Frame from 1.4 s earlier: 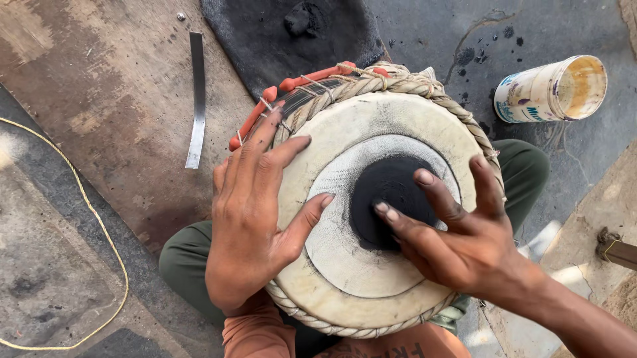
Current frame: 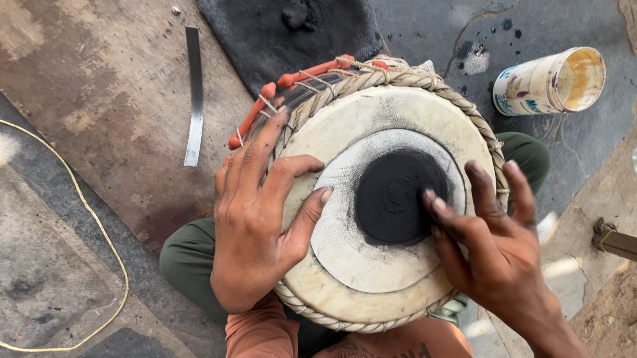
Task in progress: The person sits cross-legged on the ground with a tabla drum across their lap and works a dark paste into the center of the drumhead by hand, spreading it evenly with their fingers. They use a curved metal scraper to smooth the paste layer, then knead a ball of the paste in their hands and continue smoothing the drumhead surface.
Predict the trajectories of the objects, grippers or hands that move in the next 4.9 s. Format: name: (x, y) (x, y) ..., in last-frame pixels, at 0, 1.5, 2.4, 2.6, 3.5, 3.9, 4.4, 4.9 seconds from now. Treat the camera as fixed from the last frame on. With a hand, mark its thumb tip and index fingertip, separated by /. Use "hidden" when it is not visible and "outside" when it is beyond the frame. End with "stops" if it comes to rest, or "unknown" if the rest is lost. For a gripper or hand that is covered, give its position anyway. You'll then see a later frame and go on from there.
tabla drum with cream head and black center: (383, 201) (352, 188) (381, 171) (381, 176) (375, 181) (368, 185) stops
left hand: (328, 194)/(316, 165) (210, 161)/(193, 166) (320, 171)/(311, 140) (320, 173)/(312, 146) (315, 180)/(314, 163) (313, 178)/(311, 161) (310, 178)/(308, 161) (307, 182)/(306, 165)
right hand: (427, 204)/(417, 180) (446, 160)/(460, 141) (412, 203)/(393, 182) (412, 225)/(394, 218) (402, 203)/(384, 182) (384, 230)/(368, 223) (392, 238)/(378, 233) (390, 235)/(380, 226)

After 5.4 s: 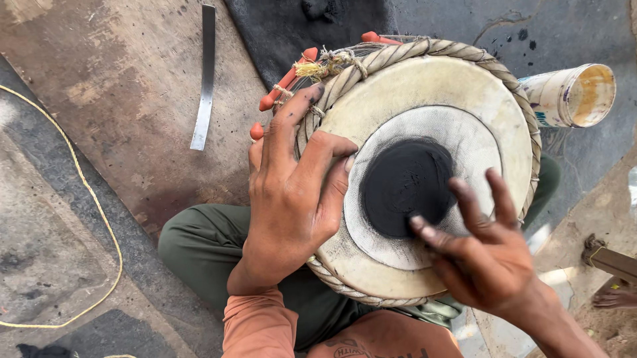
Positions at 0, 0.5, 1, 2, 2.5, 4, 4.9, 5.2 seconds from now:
tabla drum with cream head and black center: (415, 174) (414, 171) (411, 171) (395, 172) (401, 172) (388, 178) (382, 179) (391, 171)
left hand: (348, 163)/(350, 144) (343, 163)/(345, 143) (336, 164)/(336, 147) (269, 164)/(248, 147) (337, 168)/(318, 121) (331, 169)/(327, 148) (329, 171)/(336, 143) (329, 171)/(339, 142)
right hand: (424, 226)/(419, 212) (438, 210)/(430, 194) (439, 200)/(429, 182) (459, 197)/(467, 164) (428, 225)/(399, 211) (402, 232)/(390, 218) (419, 224)/(414, 210) (402, 217)/(390, 198)

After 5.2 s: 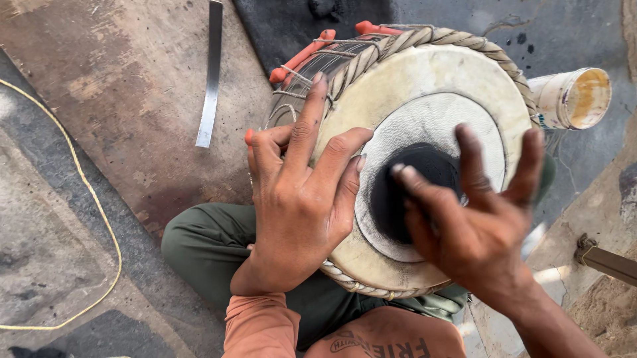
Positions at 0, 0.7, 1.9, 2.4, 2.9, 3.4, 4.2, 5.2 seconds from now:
tabla drum with cream head and black center: (418, 166) (422, 160) (417, 163) (437, 173) (427, 162) (430, 161) (428, 163) (434, 159)
left hand: (351, 165)/(366, 135) (358, 159)/(376, 131) (299, 133)/(332, 61) (333, 173)/(357, 78) (366, 177)/(348, 91) (361, 178)/(367, 129) (361, 178)/(374, 146) (368, 173)/(377, 149)
right hand: (421, 215)/(410, 195) (442, 202)/(446, 189) (497, 328)/(503, 260) (490, 282)/(555, 242) (467, 227)/(478, 211) (456, 230)/(434, 203) (481, 201)/(491, 173) (462, 240)/(444, 218)

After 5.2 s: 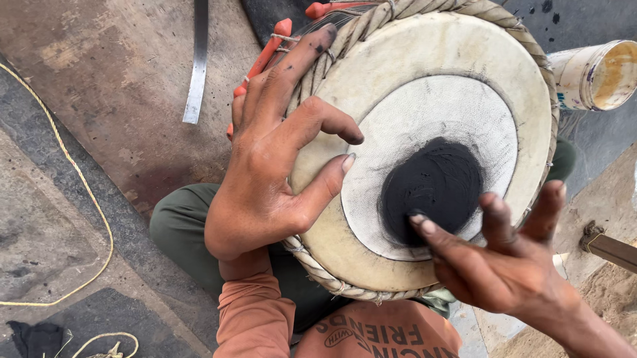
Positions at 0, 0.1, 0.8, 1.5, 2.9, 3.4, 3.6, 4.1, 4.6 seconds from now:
tabla drum with cream head and black center: (418, 149) (417, 149) (410, 152) (388, 138) stops
curved metal scraper strip: (200, 52) (200, 52) (200, 52) (200, 52) outside (535, 316) (525, 318) (500, 299) (477, 330)
left hand: (340, 166)/(349, 140) (340, 166)/(349, 140) (329, 168)/(337, 129) (179, 87)/(170, 93) (407, 341)/(366, 302) (444, 303)/(397, 310) (456, 355)/(383, 318) (422, 350)/(374, 301) (382, 352)/(347, 299)
right hand: (442, 237)/(424, 214) (439, 241)/(419, 219) (434, 212)/(426, 182) (468, 260)/(562, 262) (565, 302)/(552, 188) (551, 343)/(554, 256) (543, 353)/(543, 283) (514, 347)/(519, 235) (504, 354)/(448, 264)

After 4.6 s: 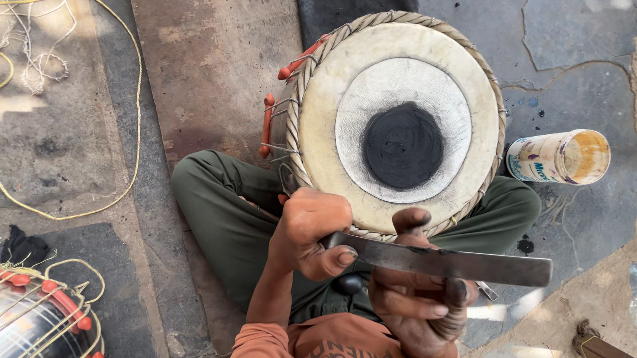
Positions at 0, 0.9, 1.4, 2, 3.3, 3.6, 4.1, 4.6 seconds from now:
curved metal scraper strip: (443, 263) (430, 270) (425, 254) (415, 268) (394, 272) (396, 279) (449, 258) (460, 292)
left hand: (355, 256)/(332, 233) (346, 264)/(326, 241) (348, 264)/(323, 242) (341, 271)/(319, 244) (320, 272)/(308, 245) (318, 273)/(305, 246) (397, 287)/(366, 262) (426, 305)/(399, 271)
right hand: (464, 286)/(427, 212) (452, 284)/(526, 248) (460, 302)/(427, 206) (460, 299)/(438, 231) (448, 311)/(454, 255) (454, 332)/(468, 272) (490, 318)/(531, 288) (498, 302)/(493, 287)

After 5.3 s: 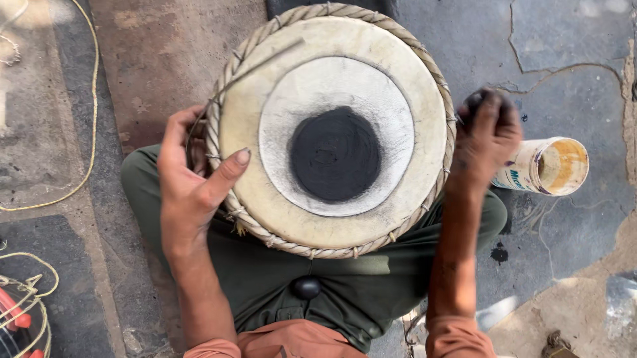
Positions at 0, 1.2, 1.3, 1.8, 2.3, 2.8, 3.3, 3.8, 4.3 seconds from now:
tabla drum with cream head and black center: (331, 131) (335, 142) (331, 142) (322, 141) (313, 138) stops
curved metal scraper strip: (244, 74) (283, 132) (279, 134) (262, 148) (319, 244) (312, 259) (309, 188) (350, 119) (338, 122)
left hand: (244, 160)/(211, 120) (255, 172)/(218, 147) (255, 171)/(216, 154) (249, 184)/(201, 168) (279, 273)/(246, 236) (277, 292)/(235, 264) (257, 208)/(261, 170) (261, 157)/(285, 117) (244, 164)/(280, 120)
right hand: (494, 106)/(483, 104) (451, 72)/(449, 70) (523, 126)/(490, 139) (474, 227)/(458, 212) (364, 213)/(351, 208) (548, 261)/(534, 212) (391, 219)/(392, 210) (395, 188)/(403, 159) (384, 189)/(388, 158)

